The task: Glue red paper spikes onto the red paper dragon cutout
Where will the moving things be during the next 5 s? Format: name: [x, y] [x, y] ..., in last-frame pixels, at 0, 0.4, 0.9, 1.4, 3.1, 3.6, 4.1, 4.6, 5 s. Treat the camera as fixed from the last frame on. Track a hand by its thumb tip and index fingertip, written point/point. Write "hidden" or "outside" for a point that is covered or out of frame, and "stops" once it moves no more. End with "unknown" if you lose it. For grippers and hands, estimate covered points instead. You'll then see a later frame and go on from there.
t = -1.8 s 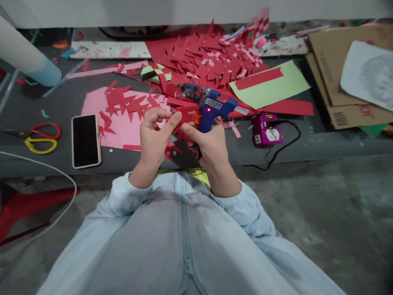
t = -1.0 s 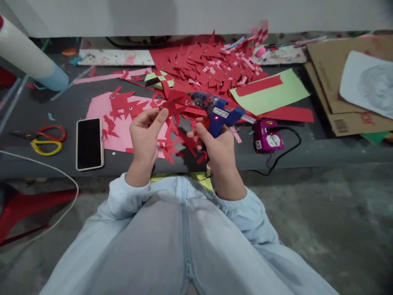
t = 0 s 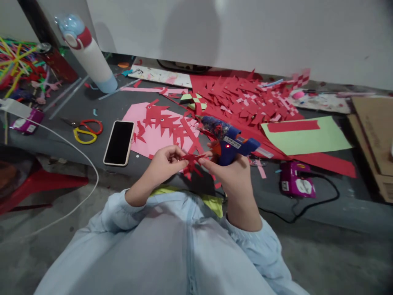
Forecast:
blue hot glue gun: [228, 140] [240, 135] [248, 134] [267, 144] [378, 185] [359, 184] [282, 160] [240, 143] [239, 142]
red paper dragon cutout: [178, 129] [179, 133] [181, 133] [186, 134] [249, 121] [192, 151] [183, 147] [175, 141] [177, 140]
left hand: [190, 164]/[182, 162] [158, 132]/[161, 127] [157, 117]/[149, 109] [160, 99]/[155, 97] [259, 43]/[278, 21] [154, 120]/[164, 125] [150, 129]/[151, 129] [187, 160]/[188, 160] [194, 158]/[196, 154]
right hand: [197, 158]/[206, 150] [209, 151]/[216, 144] [214, 150]/[222, 143] [224, 155]/[232, 149] [285, 179]/[301, 172] [276, 178]/[294, 177] [239, 166]/[252, 162] [217, 155]/[227, 156] [216, 156]/[225, 153]

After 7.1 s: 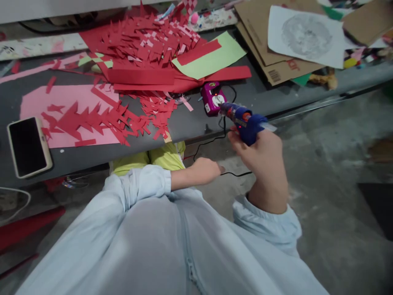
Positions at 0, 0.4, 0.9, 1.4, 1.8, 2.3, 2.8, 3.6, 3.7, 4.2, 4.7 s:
blue hot glue gun: [244, 121] [195, 124] [176, 117] [154, 120] stops
small red paper strip: hidden hidden hidden [156, 139] [140, 139] [131, 154] [130, 156] [128, 151] [128, 151] [124, 148] [107, 144]
left hand: [212, 172]/[216, 174] [196, 176]/[193, 176] [151, 166]/[154, 164] [120, 155]/[119, 159] [127, 158]/[124, 149] [128, 165]/[133, 167] [127, 161]/[126, 156] [126, 152]/[128, 155] [127, 152]/[129, 155] [127, 147]/[126, 151] [114, 140]/[115, 145]
right hand: [229, 134]/[231, 132] [200, 136]/[203, 126] [183, 131]/[191, 120] [154, 132]/[161, 138] [139, 139]/[146, 145] [131, 153]/[136, 158] [124, 151]/[130, 154] [128, 153]/[133, 153] [128, 153]/[132, 153] [125, 148]/[130, 149] [150, 131]/[154, 133]

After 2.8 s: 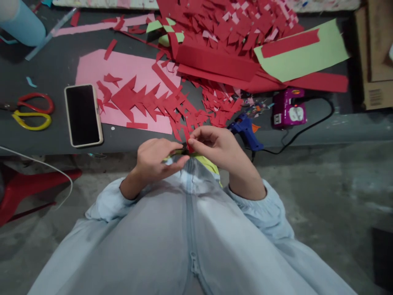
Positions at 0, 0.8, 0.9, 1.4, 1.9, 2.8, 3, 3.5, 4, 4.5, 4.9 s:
small red paper strip: [189, 148] [190, 143] [189, 143] [186, 138] [167, 129] [177, 133] [178, 133] [183, 129] [177, 123] stops
left hand: [187, 153]/[182, 146] [189, 144]/[186, 147] [189, 144]/[187, 146] [192, 139]/[184, 141] [180, 127]/[171, 131] [184, 133]/[178, 136] [185, 134]/[179, 136] [192, 134]/[183, 135] [171, 110]/[177, 125] [180, 119]/[173, 127] [178, 119]/[171, 125]
right hand: [187, 143]/[189, 146] [191, 146]/[193, 146] [191, 146]/[193, 146] [190, 140]/[191, 142] [218, 126]/[220, 129] [242, 88]/[248, 97] [228, 105]/[236, 103] [184, 131]/[182, 133] [186, 123]/[186, 126] [200, 111]/[206, 123] [194, 127]/[212, 123]

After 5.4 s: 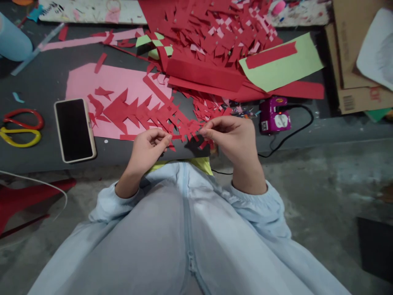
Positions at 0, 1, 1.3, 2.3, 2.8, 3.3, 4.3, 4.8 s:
blue hot glue gun: [242, 112] [242, 112] [242, 112] [242, 112] [242, 112] [242, 112] [260, 131] [238, 146]
red paper dragon cutout: [146, 115] [146, 114] [146, 114] [154, 113] [145, 129] [143, 129] stops
small red paper strip: [176, 138] [176, 140] [179, 140] [171, 135] [164, 144] [176, 146] [169, 153] [159, 155]
left hand: [174, 137]/[169, 142] [174, 140]/[169, 145] [177, 141]/[172, 145] [166, 131]/[165, 117] [158, 148]/[159, 136] [172, 149]/[171, 147] [165, 154]/[165, 155] [155, 155]/[156, 157]

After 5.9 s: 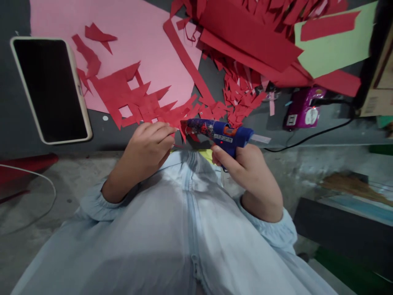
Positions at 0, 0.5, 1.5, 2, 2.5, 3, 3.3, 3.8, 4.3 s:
blue hot glue gun: [222, 134] [220, 133] [225, 135] [273, 118] [244, 116] stops
small red paper strip: [177, 129] [176, 129] [176, 129] [177, 129] [181, 131] [185, 137] [186, 128] [183, 123] [184, 121]
left hand: [174, 145]/[174, 145] [174, 144]/[174, 144] [173, 145]/[175, 143] [174, 142]/[175, 142] [175, 138]/[174, 139] [179, 138]/[176, 139] [175, 135]/[174, 135] [172, 138]/[178, 126] [172, 139]/[182, 126]
right hand: [209, 148]/[218, 162] [210, 148]/[219, 162] [213, 150]/[222, 160] [256, 140]/[269, 122] [234, 132]/[246, 119] [187, 143]/[187, 143] [193, 130]/[195, 137] [188, 124]/[193, 132] [187, 124]/[193, 131]

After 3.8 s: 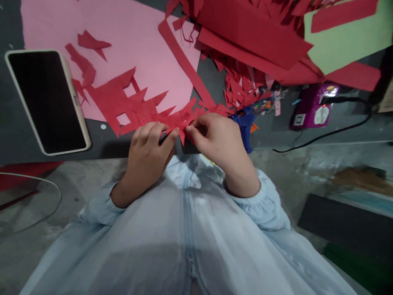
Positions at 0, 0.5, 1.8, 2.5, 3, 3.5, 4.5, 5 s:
right hand: [187, 128]/[193, 136] [187, 128]/[193, 136] [191, 139]/[183, 130] [190, 139]/[182, 129] [201, 140]/[193, 132] [201, 138]/[191, 127] [210, 140]/[199, 127] [202, 138]/[192, 129]

